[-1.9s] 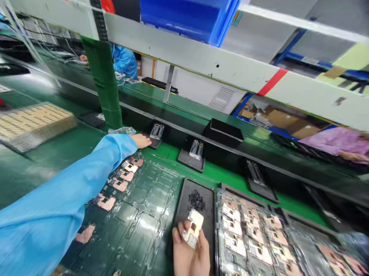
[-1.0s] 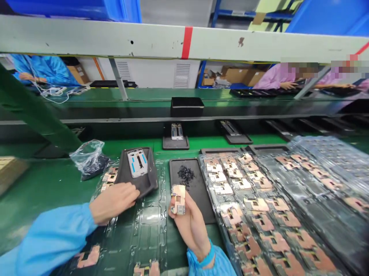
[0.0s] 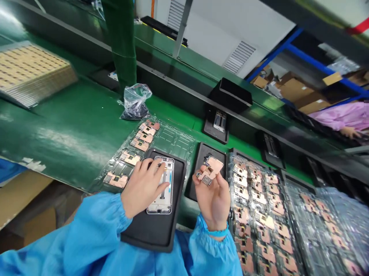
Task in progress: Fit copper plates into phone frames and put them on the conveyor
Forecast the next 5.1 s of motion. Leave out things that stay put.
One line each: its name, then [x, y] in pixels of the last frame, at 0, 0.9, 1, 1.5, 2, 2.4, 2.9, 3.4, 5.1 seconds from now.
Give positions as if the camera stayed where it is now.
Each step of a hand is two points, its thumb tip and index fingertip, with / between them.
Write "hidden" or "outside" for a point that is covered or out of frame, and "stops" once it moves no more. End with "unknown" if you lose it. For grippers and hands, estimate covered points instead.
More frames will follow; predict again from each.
black tray: [155, 204] [155, 204] [155, 204] [155, 204] [155, 204] [155, 204] [155, 204] [155, 204] [191, 110]
silver phone frame: [161, 186] [160, 181] [159, 181] [159, 181] [159, 179] [162, 184] [163, 182] [163, 181] [197, 104]
copper plate: [210, 169] [157, 159] [156, 159] [156, 158] [161, 160] [164, 161] [167, 160] [168, 159] [196, 96]
left hand: [166, 180]/[165, 165] [160, 203]/[175, 193] [160, 204]/[174, 193] [157, 200]/[175, 191] [149, 199]/[171, 190] [151, 200]/[166, 189] [162, 195]/[170, 174] [163, 178]/[166, 164] [185, 98]/[181, 97]
right hand: [218, 171]/[210, 164] [164, 167]/[156, 161] [163, 167]/[156, 161] [163, 166]/[155, 157] [166, 173]/[157, 160] [188, 175]/[176, 160] [183, 181]/[174, 166] [180, 177]/[172, 162] [213, 181]/[208, 182]

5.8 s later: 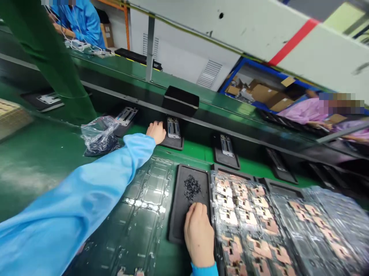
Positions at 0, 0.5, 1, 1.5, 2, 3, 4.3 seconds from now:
black tray: [171, 135] [196, 147] stops
silver phone frame: [174, 128] [197, 142] stops
copper plate: [130, 273] [130, 273] [130, 273] [130, 273] [129, 272] [122, 268] [196, 232]
left hand: [172, 134]/[170, 129] [171, 258]/[167, 263] [167, 264]/[169, 272] [115, 275]/[125, 260] [119, 263]/[132, 248] [120, 254]/[130, 233] [179, 232]/[178, 222]
right hand: [195, 207]/[190, 215] [179, 266]/[174, 270] [178, 267]/[171, 268] [161, 248]/[156, 251] [140, 267]/outside [129, 270]/outside [191, 243]/[193, 225]

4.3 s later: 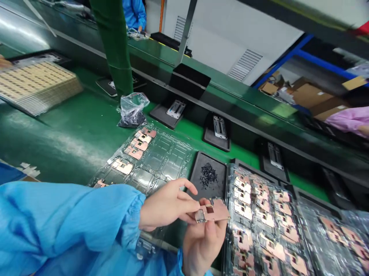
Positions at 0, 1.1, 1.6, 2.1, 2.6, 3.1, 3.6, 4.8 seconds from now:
black tray: [170, 112] [181, 131] [140, 221] [140, 216] [144, 215] stops
silver phone frame: [176, 109] [190, 126] [153, 206] [148, 205] [148, 203] [143, 194] stops
copper plate: [212, 212] [225, 209] [222, 217] [219, 222] [189, 187] [162, 179] stops
left hand: [199, 204]/[198, 197] [159, 137]/[160, 135] [84, 275]/[97, 275] [117, 229]/[131, 212] [157, 204]/[162, 191] [140, 223]/[162, 219] [142, 222]/[161, 217] [143, 225]/[161, 217]
right hand: [210, 216]/[212, 204] [234, 213]/[228, 204] [220, 230]/[224, 212] [219, 233]/[220, 212] [183, 193]/[189, 182] [160, 181]/[152, 178] [157, 179]/[151, 175] [162, 181]/[155, 172]

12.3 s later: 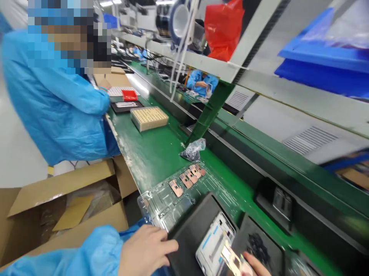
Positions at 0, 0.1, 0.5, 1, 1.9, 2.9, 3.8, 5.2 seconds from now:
black tray: [199, 239] [199, 248] stops
copper plate: hidden [232, 263] [228, 263] outside [224, 222] [221, 223] [222, 224] [227, 227]
left hand: [165, 260]/[171, 253] [163, 264]/[176, 249] [221, 257]/[206, 268] [245, 275]/outside [206, 253]/[234, 272] [216, 269]/[234, 267] [203, 247]/[232, 260] [217, 246]/[229, 234]

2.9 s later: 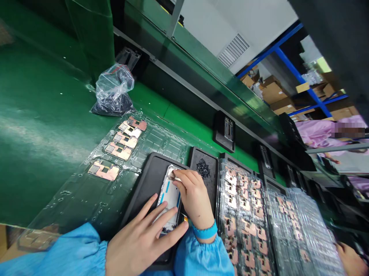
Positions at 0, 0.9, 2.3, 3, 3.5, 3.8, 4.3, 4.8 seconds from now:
black tray: [155, 209] [155, 209] [155, 209] [163, 177] [157, 174] [162, 168] [197, 109] [199, 113]
silver phone frame: [170, 199] [170, 199] [170, 202] [177, 168] [173, 171] [180, 169] [208, 109] [206, 111]
copper plate: [174, 175] [175, 173] [180, 179] [191, 154] [188, 155] [197, 155] [213, 101] [209, 103]
left hand: [172, 238]/[189, 223] [156, 225]/[187, 217] [172, 202]/[182, 183] [157, 184]/[157, 188] [141, 172]/[133, 161] [153, 156]/[145, 150] [192, 106]/[186, 104] [171, 104]/[169, 95]
right hand: [176, 179]/[171, 171] [177, 182]/[170, 172] [190, 192]/[183, 178] [200, 192]/[195, 177] [181, 188]/[184, 183] [191, 192]/[191, 186] [207, 196]/[205, 192] [209, 195]/[204, 191]

